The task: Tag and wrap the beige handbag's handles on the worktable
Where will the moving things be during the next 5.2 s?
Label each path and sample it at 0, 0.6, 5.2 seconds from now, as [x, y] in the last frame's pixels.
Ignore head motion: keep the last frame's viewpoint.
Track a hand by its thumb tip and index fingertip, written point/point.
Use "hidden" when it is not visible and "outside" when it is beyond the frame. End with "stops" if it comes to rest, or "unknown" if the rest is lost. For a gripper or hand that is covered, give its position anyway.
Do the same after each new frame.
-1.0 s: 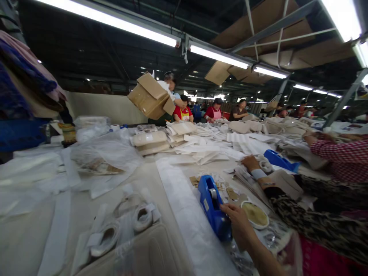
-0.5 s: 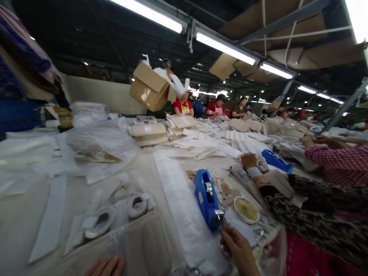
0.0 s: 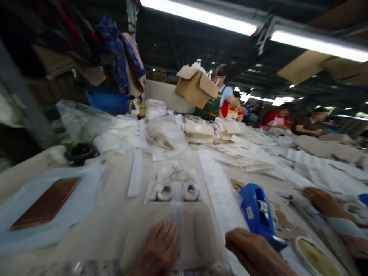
beige handbag with wrapped handles: [176, 222] [170, 231] hidden
piece of clear tape: [225, 235] [171, 221] hidden

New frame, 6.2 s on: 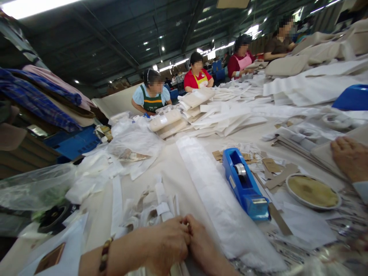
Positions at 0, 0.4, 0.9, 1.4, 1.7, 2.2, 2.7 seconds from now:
beige handbag with wrapped handles: [152, 257] [139, 264] [140, 265] [136, 270] [134, 268] [134, 264] [133, 269]
white foam wrapping strip: [181, 230] [186, 249] [181, 248] [186, 256] [184, 252] [180, 245] [178, 246]
left hand: [168, 263]/[172, 265] [119, 256]/[119, 219] [111, 261]/[111, 240] [113, 259]/[110, 241] [113, 258]/[110, 242] [112, 257]/[107, 245] [110, 259]/[108, 246]
right hand: [183, 231]/[180, 231] [204, 248]/[183, 228] [191, 255]/[177, 251] [204, 262]/[187, 264] outside [185, 271]/[184, 271] outside

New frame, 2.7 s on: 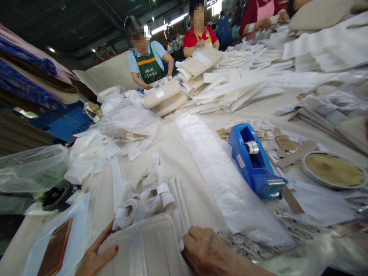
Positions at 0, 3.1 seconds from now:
beige handbag with wrapped handles: [139, 242] [115, 208]
white foam wrapping strip: [182, 222] [122, 185]
left hand: [114, 236]/[112, 222] [114, 223]/[125, 210]
right hand: [193, 252]/[186, 252] [136, 176]/[126, 183]

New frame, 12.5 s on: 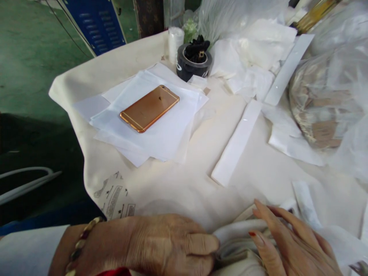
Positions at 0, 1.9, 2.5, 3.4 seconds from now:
beige handbag with wrapped handles: [241, 253] outside outside outside
right hand: [259, 238]/[255, 204] outside outside outside

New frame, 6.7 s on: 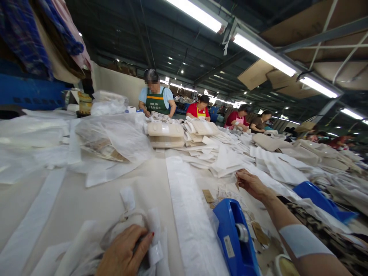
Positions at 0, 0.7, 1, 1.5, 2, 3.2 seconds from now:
brown paper hang tag with string: hidden [166, 240] [152, 253] [147, 252] [171, 259] outside
left hand: [151, 237]/[146, 246] [151, 246]/[153, 224] [137, 234]/[140, 240] [115, 236]/[117, 246] [126, 244]/[124, 251] [126, 242]/[126, 249]

